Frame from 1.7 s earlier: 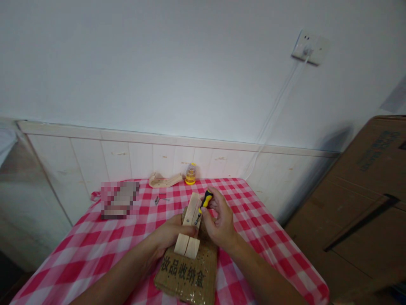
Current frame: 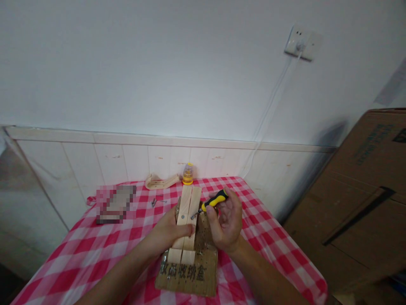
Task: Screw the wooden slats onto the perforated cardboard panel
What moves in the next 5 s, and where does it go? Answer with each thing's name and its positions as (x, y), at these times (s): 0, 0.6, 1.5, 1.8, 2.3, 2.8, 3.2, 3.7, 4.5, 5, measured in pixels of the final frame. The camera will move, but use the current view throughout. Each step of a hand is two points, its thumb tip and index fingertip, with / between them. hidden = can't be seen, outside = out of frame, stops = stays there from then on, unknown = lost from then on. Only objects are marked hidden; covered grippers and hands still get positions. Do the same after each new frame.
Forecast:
yellow and black screwdriver: (213, 202) (224, 194) (220, 195) (230, 208) (236, 211) (235, 207) (230, 210) (235, 207) (235, 204) (235, 220)
pair of curved wooden slats: (186, 222) (179, 218) (189, 201) (196, 218) (203, 228) (202, 227) (202, 224) (204, 234) stops
perforated cardboard panel: (189, 257) (186, 248) (185, 233) (187, 244) (196, 242) (197, 242) (199, 240) (196, 251) stops
small metal screw: (192, 218) (184, 210) (196, 201) (201, 219) (208, 227) (206, 228) (207, 225) (207, 235) stops
left hand: (198, 230)/(198, 212) (186, 222)/(194, 215) (190, 212)/(198, 202) (193, 231)/(205, 220) (199, 242)/(208, 235) (200, 238)/(206, 231) (203, 239)/(209, 227) (198, 244)/(208, 230) (171, 245)/(172, 225) (176, 243)/(180, 230)
right hand: (210, 207)/(224, 189) (227, 188)/(228, 184) (217, 186)/(222, 184) (223, 206)/(214, 194) (232, 215)/(217, 209) (233, 213)/(216, 204) (231, 218)/(215, 213) (229, 211)/(214, 202) (222, 205)/(220, 205) (224, 223)/(220, 215)

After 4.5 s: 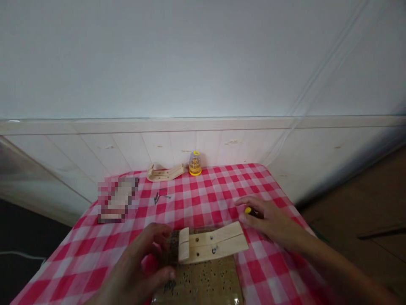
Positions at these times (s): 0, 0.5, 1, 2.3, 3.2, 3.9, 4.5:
yellow and black screwdriver: (254, 213) (253, 235) (251, 234) (251, 235) (170, 191) (169, 192) (208, 203)
left hand: (169, 261)/(171, 235) (176, 256)/(182, 239) (177, 258)/(183, 229) (178, 260)/(182, 229) (180, 265)/(190, 228) (179, 262)/(188, 229) (179, 259)/(186, 228)
right hand: (236, 214)/(234, 209) (237, 238)/(232, 223) (236, 237)/(230, 224) (235, 234)/(229, 217) (169, 195)/(172, 197) (168, 196)/(171, 198) (199, 211)/(204, 217)

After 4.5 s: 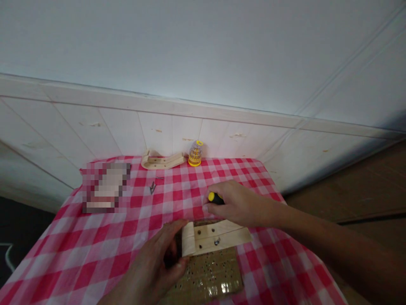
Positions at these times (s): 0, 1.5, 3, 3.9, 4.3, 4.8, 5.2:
yellow and black screwdriver: (216, 198) (203, 234) (201, 228) (198, 227) stops
pair of curved wooden slats: (213, 236) (200, 243) (199, 245) stops
right hand: (205, 206)/(210, 212) (206, 247)/(204, 251) (208, 245)/(206, 247) (203, 247)/(201, 245) (204, 245)/(201, 245) (201, 240)/(202, 242) (203, 242)/(203, 242)

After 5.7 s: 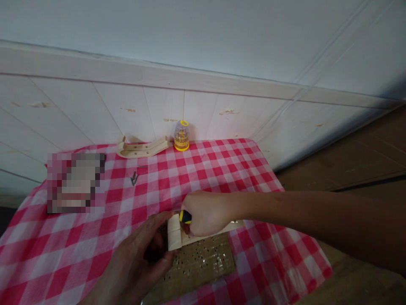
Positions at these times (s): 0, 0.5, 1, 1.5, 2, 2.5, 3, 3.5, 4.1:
right hand: (192, 230)/(194, 231) (190, 228)/(195, 231) (196, 232)/(198, 234) (197, 231)/(196, 234) (196, 230)/(197, 236) (195, 230)/(195, 237) (195, 231)/(195, 236) (193, 233)/(193, 237) (193, 235)/(191, 249)

